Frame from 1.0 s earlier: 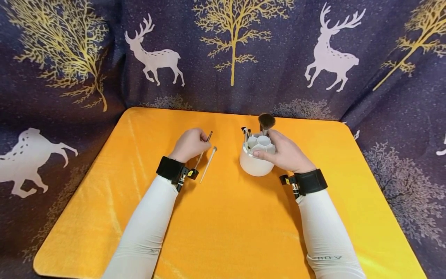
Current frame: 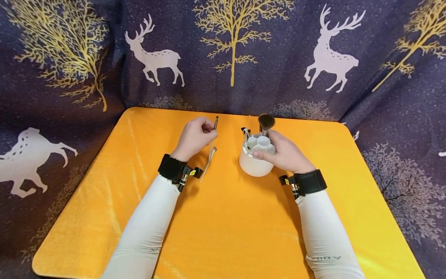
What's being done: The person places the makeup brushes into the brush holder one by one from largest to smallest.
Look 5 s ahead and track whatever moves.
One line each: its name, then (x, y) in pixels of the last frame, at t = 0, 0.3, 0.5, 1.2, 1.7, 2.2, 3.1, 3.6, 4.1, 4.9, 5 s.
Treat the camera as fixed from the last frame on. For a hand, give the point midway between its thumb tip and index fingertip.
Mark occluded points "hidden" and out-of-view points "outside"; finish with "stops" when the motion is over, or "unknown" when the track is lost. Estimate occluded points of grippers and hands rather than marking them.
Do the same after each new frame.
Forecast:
thin makeup brush with dark ferrule: (213, 136) (217, 132) (220, 130) (227, 127) (233, 126) (237, 124) (247, 130) (249, 140) stops
left hand: (213, 130) (216, 128) (218, 126) (225, 121) (231, 121) (234, 118) (245, 124) (251, 131) (235, 122) (220, 127) (219, 127)

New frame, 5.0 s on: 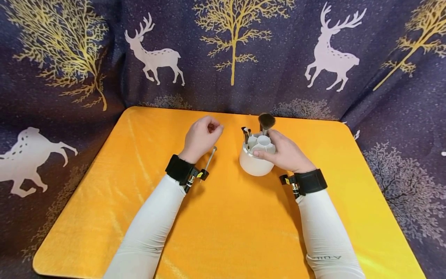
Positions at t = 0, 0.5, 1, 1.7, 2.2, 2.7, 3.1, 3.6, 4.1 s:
thin white makeup brush with gray tip: (208, 164) (208, 164) (208, 164) (208, 164) (207, 164) (207, 163) (208, 159) (211, 149) (214, 143)
left hand: (219, 126) (215, 130) (213, 139) (208, 156) (205, 159) (208, 160) (208, 155) (213, 142) (214, 138)

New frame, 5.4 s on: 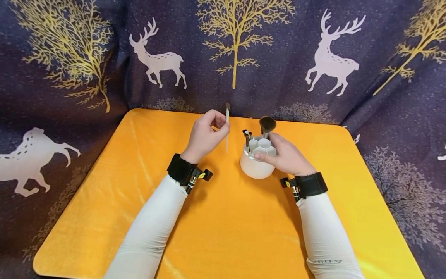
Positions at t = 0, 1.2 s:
thin white makeup brush with gray tip: (227, 127) (245, 127)
left hand: (226, 124) (244, 123)

